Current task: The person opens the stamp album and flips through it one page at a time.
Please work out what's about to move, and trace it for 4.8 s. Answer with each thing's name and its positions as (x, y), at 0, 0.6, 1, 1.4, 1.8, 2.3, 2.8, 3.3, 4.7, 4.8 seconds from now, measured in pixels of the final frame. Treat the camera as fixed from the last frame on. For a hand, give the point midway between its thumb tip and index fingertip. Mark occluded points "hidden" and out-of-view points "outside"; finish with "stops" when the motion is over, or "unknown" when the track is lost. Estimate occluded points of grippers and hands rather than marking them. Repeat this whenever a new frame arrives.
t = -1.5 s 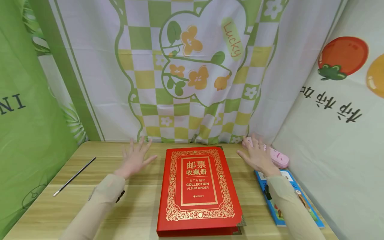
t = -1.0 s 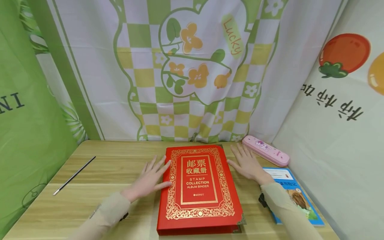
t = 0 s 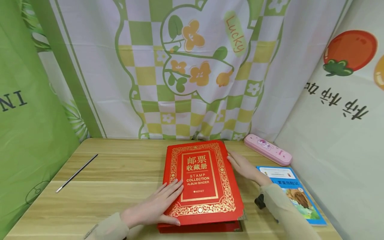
red stamp album cover: (199, 179) (190, 171) (176, 171) (171, 172) (166, 174) (141, 169) (120, 174) (113, 186) (122, 190) (122, 190)
right hand: (228, 151) (215, 130) (195, 121) (188, 118) (192, 126) (215, 162) (217, 175) (219, 176) (221, 168) (221, 166)

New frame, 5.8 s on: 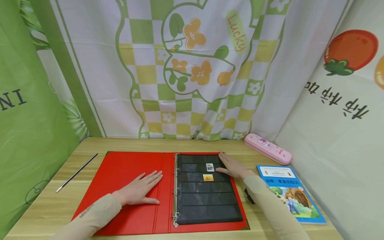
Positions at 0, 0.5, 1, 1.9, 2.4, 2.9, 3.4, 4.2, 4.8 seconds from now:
black album page with white and orange stamps: (208, 189) (208, 189) (207, 188) (208, 187) (208, 182) (203, 175) (194, 171) (183, 175) (175, 176)

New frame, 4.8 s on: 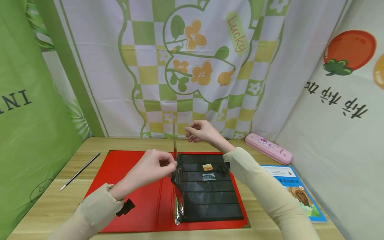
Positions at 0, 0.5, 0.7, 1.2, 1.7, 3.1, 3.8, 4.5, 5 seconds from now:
black album page with white and orange stamps: (176, 173) (158, 170) (151, 173) (143, 184) (145, 188) stops
black album page with orange and gray-blue stamps: (209, 188) (209, 188) (209, 188) (209, 188) (209, 188) (209, 188) (209, 188) (209, 186) (208, 179)
left hand: (175, 169) (143, 172) (130, 177) (111, 199) (113, 210) (144, 185) unknown
right hand: (189, 130) (208, 150) (215, 155) (219, 161) (218, 163) (219, 163) (219, 163) (230, 164) (223, 147)

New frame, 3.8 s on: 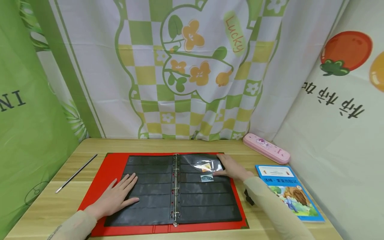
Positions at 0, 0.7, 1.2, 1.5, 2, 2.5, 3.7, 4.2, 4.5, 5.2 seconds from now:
black album page with orange and gray-blue stamps: (207, 189) (208, 187) (207, 180) (202, 174) (194, 170) (188, 169) (169, 170) (149, 175) (143, 182) (144, 189)
right hand: (217, 163) (228, 164) (222, 147) (213, 137) (200, 130) (190, 127) (194, 136) (212, 159) (216, 160) (217, 163)

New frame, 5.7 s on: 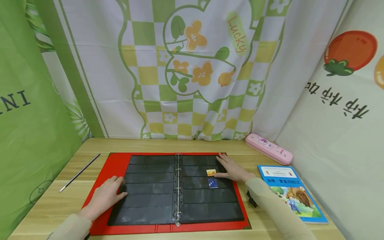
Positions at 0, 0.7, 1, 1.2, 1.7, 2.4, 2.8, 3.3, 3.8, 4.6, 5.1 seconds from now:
black album page with yellow and dark blue stamps: (210, 189) (210, 189) (210, 189) (210, 189) (210, 189) (207, 186) (208, 186) (208, 186) (209, 182) (197, 171) (191, 168)
left hand: (129, 190) (141, 187) (141, 187) unknown
right hand: (218, 165) (220, 165) (220, 165) (220, 165) (220, 165) (219, 164) (219, 163) (228, 162) (228, 155) (205, 131) (196, 128)

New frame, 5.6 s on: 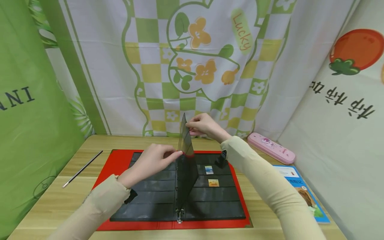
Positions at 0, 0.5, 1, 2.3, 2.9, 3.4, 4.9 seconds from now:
black album page with yellow and dark blue stamps: (187, 167) (184, 168) (176, 173) (146, 186) stops
left hand: (181, 158) (194, 159) (175, 159) (119, 197) (122, 198) (134, 186) (142, 186)
right hand: (189, 125) (186, 127) (194, 127) (220, 160) stops

